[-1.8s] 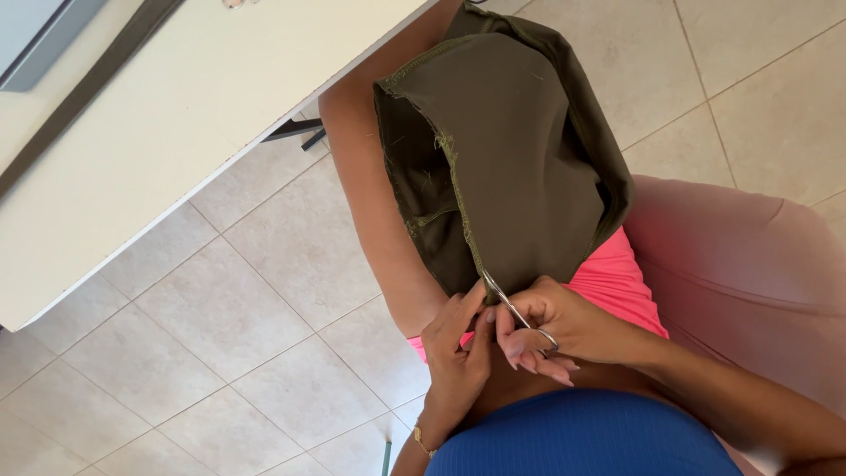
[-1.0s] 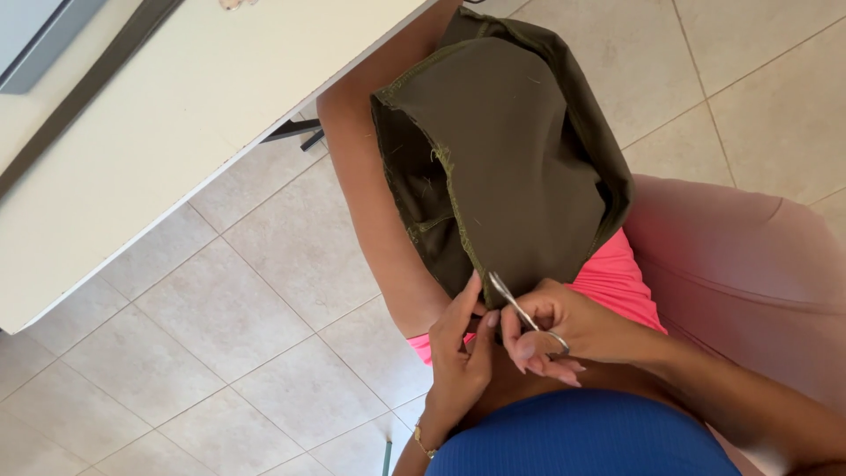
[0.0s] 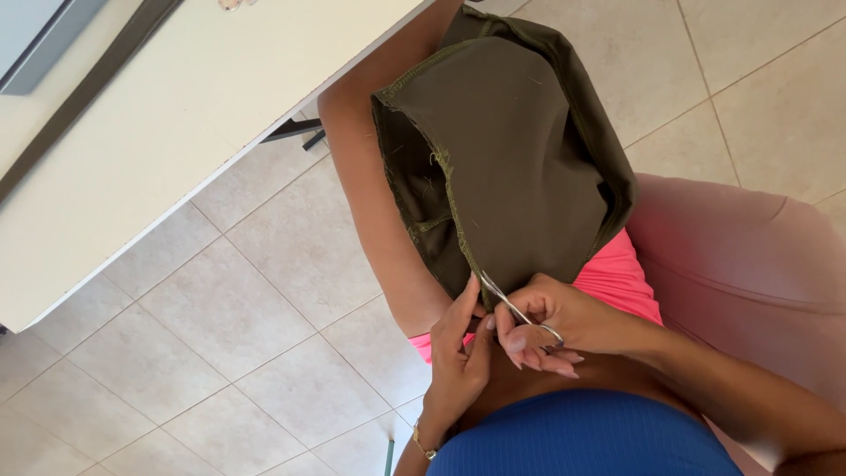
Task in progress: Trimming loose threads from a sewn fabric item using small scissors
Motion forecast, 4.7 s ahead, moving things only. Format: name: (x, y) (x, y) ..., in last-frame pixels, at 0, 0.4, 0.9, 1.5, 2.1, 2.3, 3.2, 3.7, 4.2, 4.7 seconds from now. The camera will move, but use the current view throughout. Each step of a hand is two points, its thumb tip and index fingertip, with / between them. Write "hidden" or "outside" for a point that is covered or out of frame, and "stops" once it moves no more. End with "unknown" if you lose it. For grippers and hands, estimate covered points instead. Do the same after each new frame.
left hand: (490, 318)/(476, 272) (490, 318)/(478, 272) (490, 320)/(476, 273) (491, 322)/(479, 275) (492, 322)/(485, 279) (497, 325)/(494, 283) (492, 323)/(480, 273) stops
right hand: (499, 345)/(523, 356) (498, 339)/(524, 354) (502, 332)/(523, 354) (507, 324)/(534, 348) (507, 326)/(532, 346) (504, 318)/(532, 341) (524, 349)/(545, 365) (517, 347)/(538, 361) (515, 345)/(538, 358) (515, 338)/(538, 356)

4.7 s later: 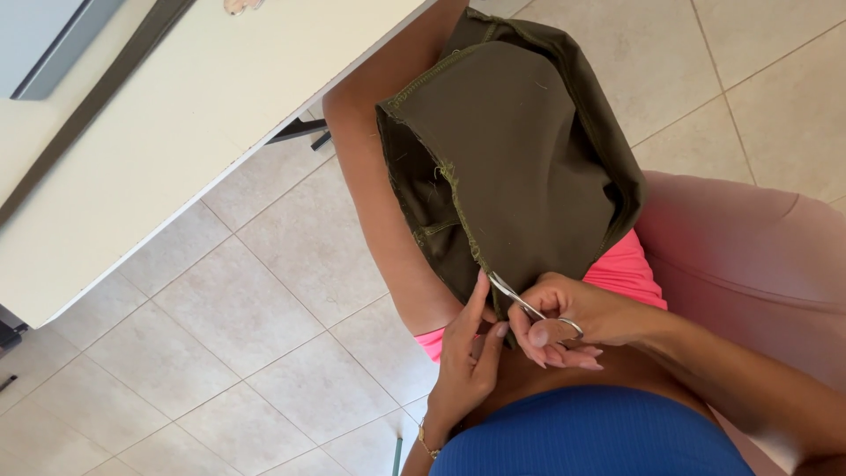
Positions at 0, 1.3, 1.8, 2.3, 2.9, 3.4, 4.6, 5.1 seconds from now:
olive green sewn fabric item: (510, 168) (498, 234) (418, 294) (404, 317) (401, 341) (392, 350) (399, 352) (403, 342)
small metal scissors: (533, 309) outside hidden hidden hidden hidden hidden outside
left hand: (501, 327)/(483, 272) (394, 365)/(363, 327) (274, 349)/(262, 316) (321, 326)/(303, 311) (308, 347)/(315, 339) (377, 333)/(358, 327) (386, 321)/(392, 296) (374, 311)/(390, 289)
right hand: (519, 340)/(542, 358) outside unknown

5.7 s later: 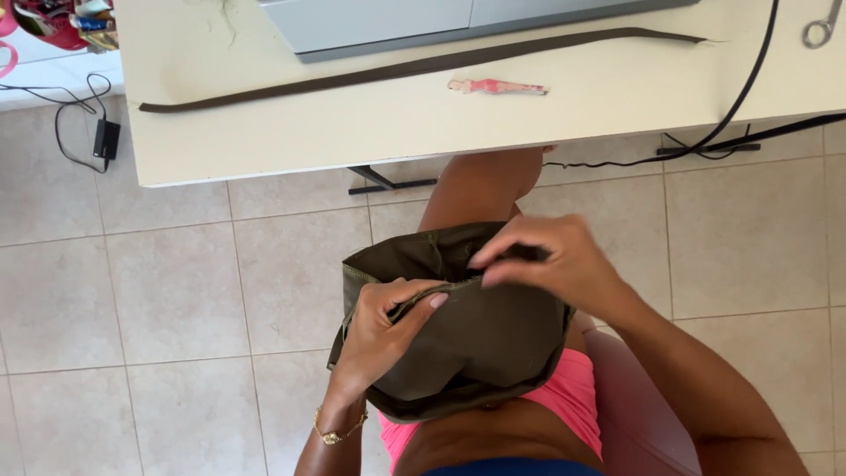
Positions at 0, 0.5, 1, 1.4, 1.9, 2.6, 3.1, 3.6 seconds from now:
olive green sewn fabric item: (456, 324) (460, 323) (460, 322) (477, 323) (459, 318) (446, 308) (448, 308) (457, 313)
left hand: (437, 293)/(458, 286) (435, 292)/(458, 289) (430, 291)/(451, 289) (459, 302)/(471, 312) (466, 303)/(467, 291) (456, 329)/(441, 365) (443, 316)/(438, 343) (460, 318)/(445, 313)
right hand: (478, 279)/(479, 266) (501, 242)/(502, 244) (502, 283)/(489, 234) (531, 267)/(530, 274) (496, 275)/(497, 276) (511, 326)/(513, 318) outside (513, 303)/(499, 258)

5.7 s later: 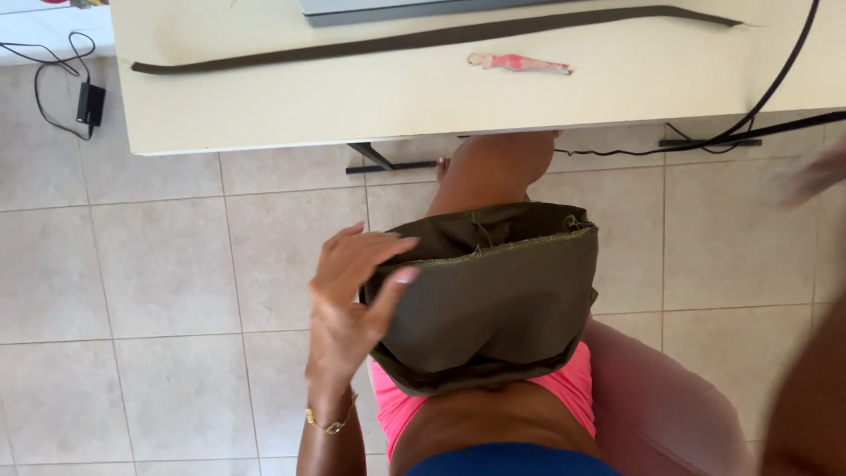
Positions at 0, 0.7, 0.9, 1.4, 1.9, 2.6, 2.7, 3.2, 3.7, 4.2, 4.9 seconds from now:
olive green sewn fabric item: (481, 299) (487, 278) (483, 276) (484, 275) (484, 275) (487, 275) (487, 275) (491, 275) (492, 275) stops
left hand: (415, 268)/(412, 245) (455, 263)/(462, 266) (459, 268)/(468, 267) (462, 272)/(471, 266) (461, 267)/(470, 264) (464, 268)/(473, 267) (465, 268)/(474, 268) (469, 271)/(478, 270) (468, 272)/(477, 271) (464, 261)/(476, 266) (469, 263)/(481, 266)

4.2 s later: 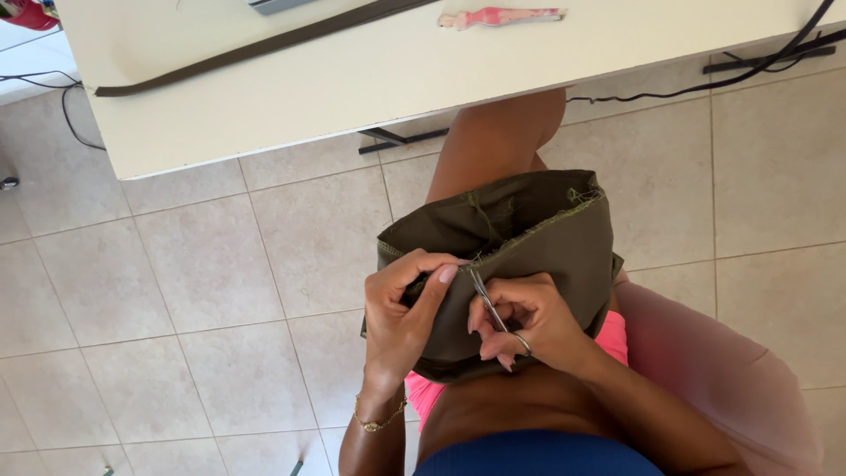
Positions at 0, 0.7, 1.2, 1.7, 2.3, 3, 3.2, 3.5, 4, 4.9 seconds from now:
olive green sewn fabric item: (492, 272) (494, 273) (503, 272) (510, 269) (501, 269) (498, 272) (501, 271) (504, 284) (505, 279) (507, 265)
small metal scissors: (496, 313) (501, 315) (628, 275) (577, 275) (589, 272) (585, 273) (661, 254) (630, 217) (636, 222) (621, 276)
left hand: (455, 262)/(469, 266) (460, 264)/(474, 266) (532, 255)/(506, 223) (563, 232)/(574, 228) (550, 240)/(576, 229) (550, 246)/(574, 234) (556, 243)/(572, 226) (591, 222)/(586, 221) (561, 200)/(563, 212) (559, 189)/(562, 196)
right hand: (473, 358)/(478, 331) (482, 348)/(486, 320) (595, 285)/(597, 283) (554, 302)/(555, 292) (576, 303)/(565, 294) (571, 302)/(563, 289) (614, 255)/(621, 245) (583, 233)/(599, 217) (587, 238)/(610, 226) (572, 318)/(578, 269)

